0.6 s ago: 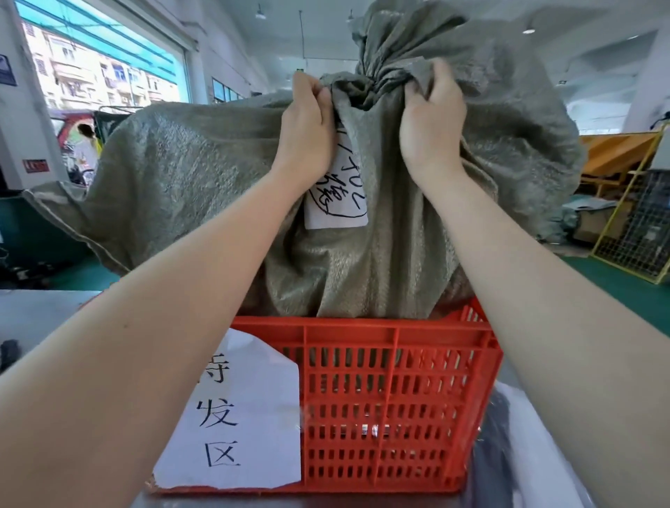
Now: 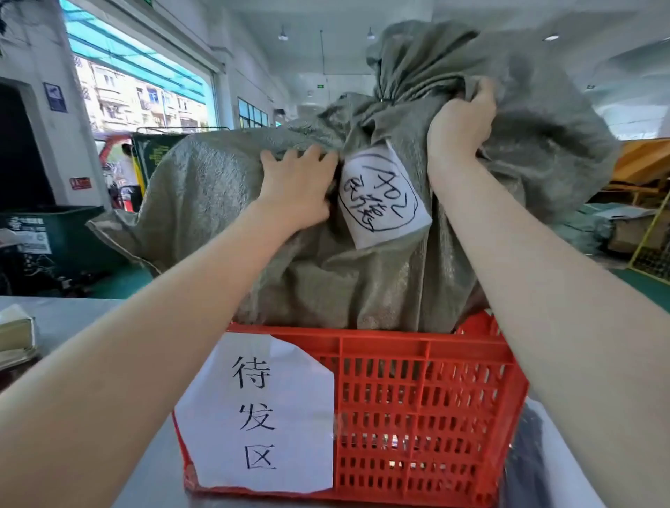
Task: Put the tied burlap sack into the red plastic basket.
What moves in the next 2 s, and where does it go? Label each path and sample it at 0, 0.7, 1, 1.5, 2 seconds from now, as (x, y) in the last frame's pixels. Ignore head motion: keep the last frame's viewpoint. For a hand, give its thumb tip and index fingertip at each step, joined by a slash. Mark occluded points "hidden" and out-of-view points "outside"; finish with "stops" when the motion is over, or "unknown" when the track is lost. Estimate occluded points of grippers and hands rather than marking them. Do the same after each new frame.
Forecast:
tied gray-green woven sack: (361, 194) (369, 202) (369, 208) (357, 265) (370, 284)
left hand: (330, 202)/(326, 157) (272, 167)/(280, 132) (284, 159)/(291, 124) (284, 250)/(289, 219) (323, 298)/(318, 288)
right hand: (464, 115)/(456, 81) (430, 102)/(417, 75) (413, 85)/(400, 76) (379, 206)/(370, 196) (346, 286)/(339, 265)

